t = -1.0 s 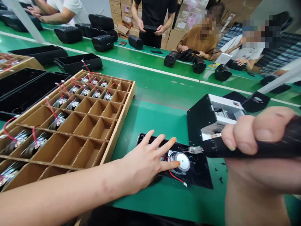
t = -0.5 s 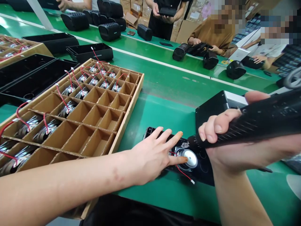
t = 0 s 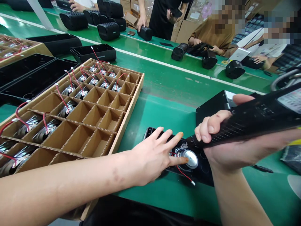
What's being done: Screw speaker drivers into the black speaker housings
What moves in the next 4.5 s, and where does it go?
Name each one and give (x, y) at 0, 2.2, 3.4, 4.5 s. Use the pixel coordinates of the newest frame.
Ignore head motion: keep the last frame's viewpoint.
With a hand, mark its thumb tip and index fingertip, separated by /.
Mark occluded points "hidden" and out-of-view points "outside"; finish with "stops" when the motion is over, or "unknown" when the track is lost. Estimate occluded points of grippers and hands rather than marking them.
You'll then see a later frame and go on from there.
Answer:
black electric screwdriver: (254, 117) hidden (263, 107) (296, 114)
left hand: (162, 171)/(189, 159) (152, 166)/(175, 153) (154, 161)/(178, 154) (151, 157)/(178, 153)

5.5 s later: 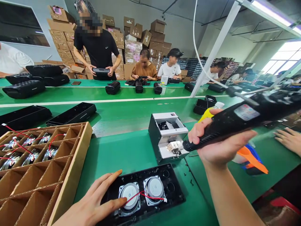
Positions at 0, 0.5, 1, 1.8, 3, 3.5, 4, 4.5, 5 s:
black electric screwdriver: (238, 119) (230, 128) (184, 137) (108, 152) (109, 151) (135, 135) (107, 157) (100, 167) (101, 169)
right hand: (268, 131)/(209, 115) (264, 136)/(207, 114) unknown

